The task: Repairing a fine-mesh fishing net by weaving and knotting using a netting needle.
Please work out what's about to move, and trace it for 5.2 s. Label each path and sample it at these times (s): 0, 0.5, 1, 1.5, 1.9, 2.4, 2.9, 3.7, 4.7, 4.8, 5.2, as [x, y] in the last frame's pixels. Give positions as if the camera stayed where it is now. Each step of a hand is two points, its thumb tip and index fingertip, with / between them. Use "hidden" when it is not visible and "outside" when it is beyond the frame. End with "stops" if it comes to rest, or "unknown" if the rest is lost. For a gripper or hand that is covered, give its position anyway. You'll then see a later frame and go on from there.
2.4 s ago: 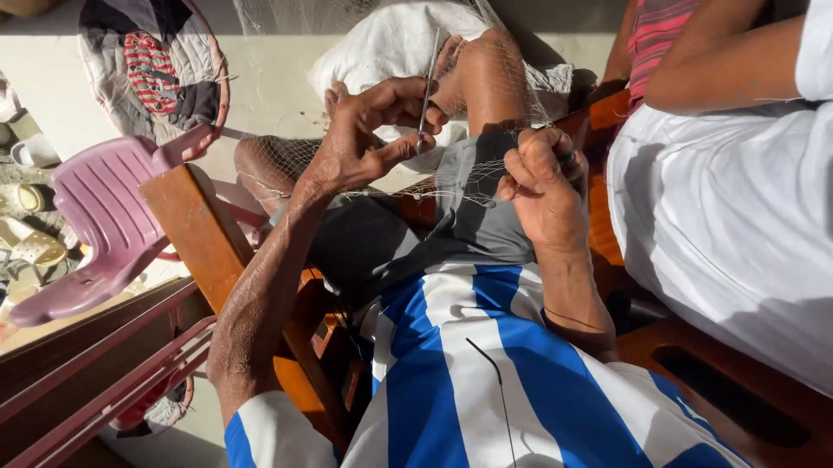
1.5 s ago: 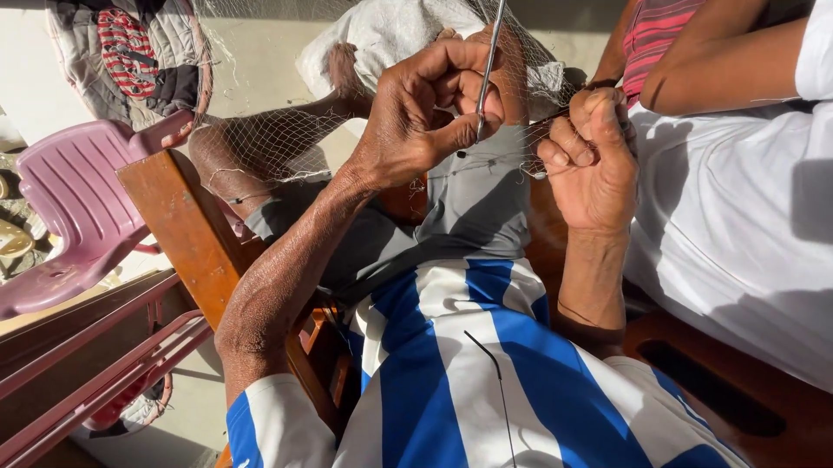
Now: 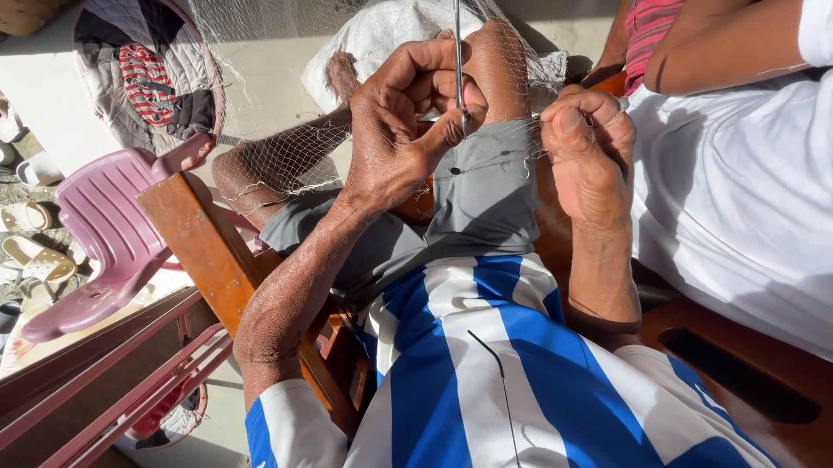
small metal scissors: [459, 65] [509, 68] [504, 58] [494, 66] [484, 64] [485, 68] [492, 147] [499, 130] [464, 64] [478, 72] [489, 58]
fine-mesh fishing net: [336, 117] [348, 114] [349, 114] [348, 117] [342, 119] [349, 118] [369, 120] [369, 121] [324, 126] [328, 124] [341, 116]
left hand: [473, 106]/[462, 58] [528, 137]/[513, 62] [522, 111]/[516, 50] [503, 114]/[501, 55] [503, 110]/[492, 59] [506, 116]/[493, 81] [473, 208]/[474, 149] [446, 199]/[478, 128] [464, 108]/[474, 51] [484, 123]/[489, 68] [506, 101]/[500, 54]
right hand: [566, 117]/[552, 119] [562, 111]/[551, 122] [567, 115]/[552, 125] [546, 126]/[539, 125] [528, 136]/[521, 120] [527, 116]/[521, 115] [540, 106]/[533, 102] [533, 107]/[531, 104] [561, 96]/[554, 95] [559, 91]/[554, 89] [552, 95]/[548, 96]

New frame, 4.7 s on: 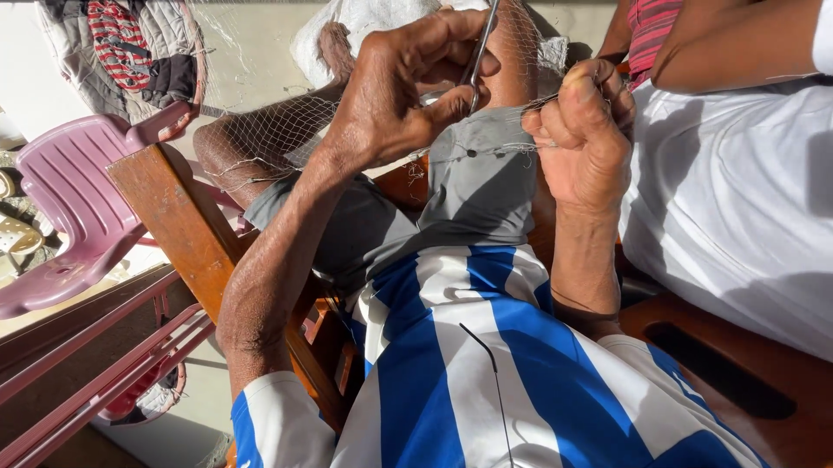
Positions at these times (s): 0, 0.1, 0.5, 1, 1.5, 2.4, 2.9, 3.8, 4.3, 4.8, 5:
small metal scissors: [484, 42] [500, 52] [511, 37] [497, 37] [486, 43] [506, 57] [503, 64] [497, 68] [444, 75] [494, 80] [498, 77]
fine-mesh fishing net: [325, 101] [330, 99] [344, 91] [339, 95] [343, 95] [349, 94] [340, 96] [341, 94] [320, 104] [329, 101] [333, 101]
left hand: [480, 90]/[497, 28] [502, 109]/[513, 48] [525, 85]/[524, 34] [522, 81]/[508, 26] [512, 79]/[497, 31] [523, 97]/[516, 46] [519, 108]/[517, 54] [511, 122]/[507, 68] [453, 129]/[448, 89] [506, 143]/[494, 85] [490, 122]/[503, 91]
right hand: [582, 84]/[573, 82] [578, 79]/[573, 76] [572, 82]/[567, 83] [532, 99]/[530, 84] [563, 99]/[548, 102] [546, 105]/[562, 116] [545, 123]/[532, 134] [535, 134]/[514, 145] [548, 129]/[534, 141] [535, 138]/[522, 135] [541, 134]/[527, 146]

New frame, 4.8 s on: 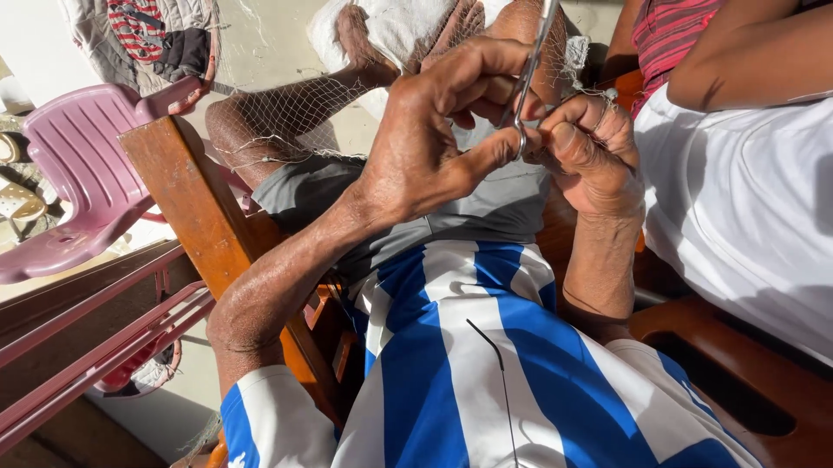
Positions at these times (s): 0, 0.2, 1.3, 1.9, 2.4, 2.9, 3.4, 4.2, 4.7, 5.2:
small metal scissors: [531, 68] [536, 64] [548, 68] [524, 56] [512, 57] [511, 62] [521, 59] [457, 73] [533, 162] [557, 173]
fine-mesh fishing net: [354, 81] [359, 81] [361, 81] [362, 79] [361, 79] [365, 79] [370, 77] [349, 87] [387, 88] [400, 82]
left hand: [537, 134]/[531, 73] [522, 112]/[541, 79] [551, 106]/[546, 75] [544, 105]/[533, 70] [537, 107]/[514, 69] [535, 108]/[515, 80] [535, 105]/[528, 72] [480, 114]/[462, 81] [493, 212]/[519, 161] [544, 234]/[578, 179]
right hand: [561, 133]/[547, 130] [566, 130]/[550, 142] [593, 116]/[579, 131] [573, 117]/[561, 132] [546, 132]/[558, 73] [555, 113]/[548, 110] [570, 108]/[564, 113] [585, 94]/[582, 113] [589, 104]/[584, 113] [598, 101]/[585, 111]

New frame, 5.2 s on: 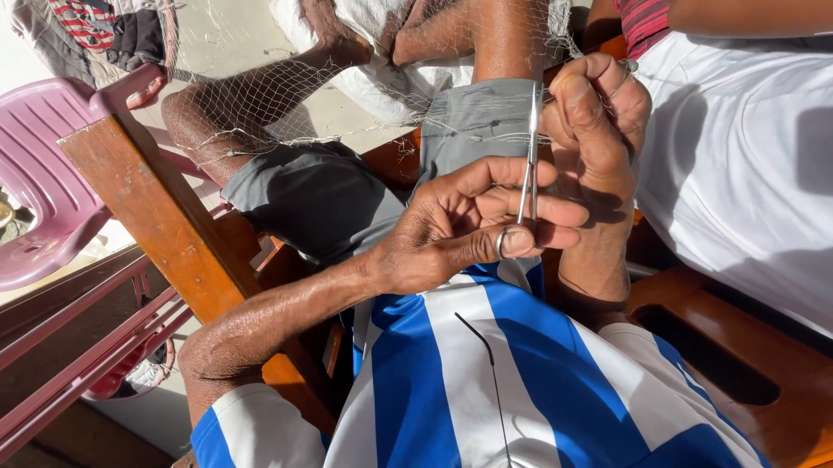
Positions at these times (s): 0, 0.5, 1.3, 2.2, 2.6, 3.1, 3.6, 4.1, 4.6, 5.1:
small metal scissors: [531, 169] [546, 168] [543, 154] [542, 155] [492, 91] [497, 21] outside [459, 2] [490, 190] [489, 181]
fine-mesh fishing net: [358, 72] [364, 69] [344, 73] [347, 75] [356, 71] [334, 54] outside outside outside outside
left hand: [519, 237]/[554, 175] [537, 236]/[570, 174] [538, 224]/[571, 163] [540, 221]/[573, 170] [503, 153]/[497, 100] [526, 94]/[510, 34] [509, 77]/outside [494, 79]/outside [459, 251]/[508, 199] [447, 253]/[504, 198]
right hand: [574, 84]/[561, 94] [580, 83]/[560, 92] [573, 84]/[559, 85] [576, 80]/[556, 88] [579, 88]/[569, 81] [581, 80]/[569, 73] [525, 76]/[517, 67] [540, 71]/[526, 87] [528, 96]/[508, 106] [519, 104]/[498, 115]

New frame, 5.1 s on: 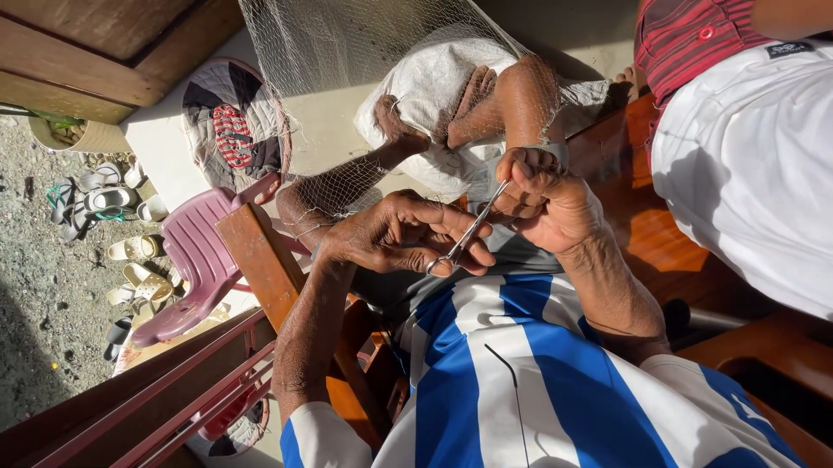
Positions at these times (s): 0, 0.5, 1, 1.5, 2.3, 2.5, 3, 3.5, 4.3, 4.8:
small metal scissors: [476, 224] [476, 229] [475, 227] [472, 232] [477, 224] [479, 221] [493, 238] [461, 116] [426, 103] [435, 117]
fine-mesh fishing net: [384, 107] [380, 110] [380, 110] [378, 114] [377, 116] [379, 117] [375, 117] [347, 144] [340, 147] [354, 140]
left hand: [450, 279]/[491, 236] [449, 282]/[494, 245] [446, 277]/[493, 241] [437, 283]/[487, 249] [445, 273]/[488, 242] [451, 268]/[490, 238] [463, 266]/[490, 250] [472, 169]/[470, 124] [451, 141]/[435, 105] [456, 156]/[435, 125]
right hand: [514, 169]/[501, 179] [512, 191]/[503, 191] [512, 185]/[505, 181] [516, 192]/[509, 193] [519, 191]/[519, 184] [518, 187]/[518, 180] [527, 178]/[520, 180] [528, 148]/[518, 147] [485, 160]/[521, 74] [517, 146]/[498, 132]

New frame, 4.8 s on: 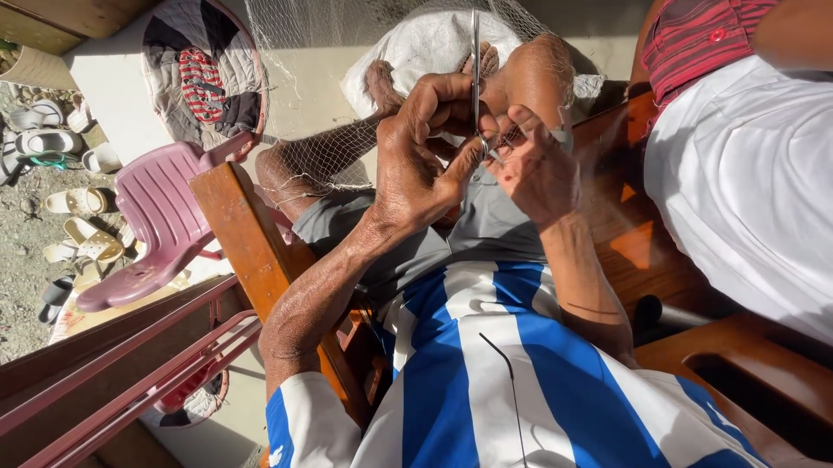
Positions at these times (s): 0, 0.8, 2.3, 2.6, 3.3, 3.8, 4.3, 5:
small metal scissors: [476, 85] [476, 90] [495, 77] [489, 73] [495, 216] [521, 204] [521, 200] [500, 183]
fine-mesh fishing net: [371, 101] [364, 105] [358, 114] [357, 114] [397, 105] [400, 101] [400, 108] [397, 108]
left hand: [494, 131]/[474, 94] [485, 145]/[478, 115] [485, 139]/[491, 109] [475, 136]/[484, 101] [480, 274]/[498, 219] [503, 252]/[531, 204] [507, 246]/[532, 200] [464, 228]/[493, 174]
right hand: [538, 130]/[517, 113] [534, 154]/[516, 160] [522, 154]/[522, 157] [523, 147]/[520, 147] [546, 147]/[533, 153] [560, 131]/[527, 142] [549, 138]/[529, 145] [550, 125]/[536, 130]

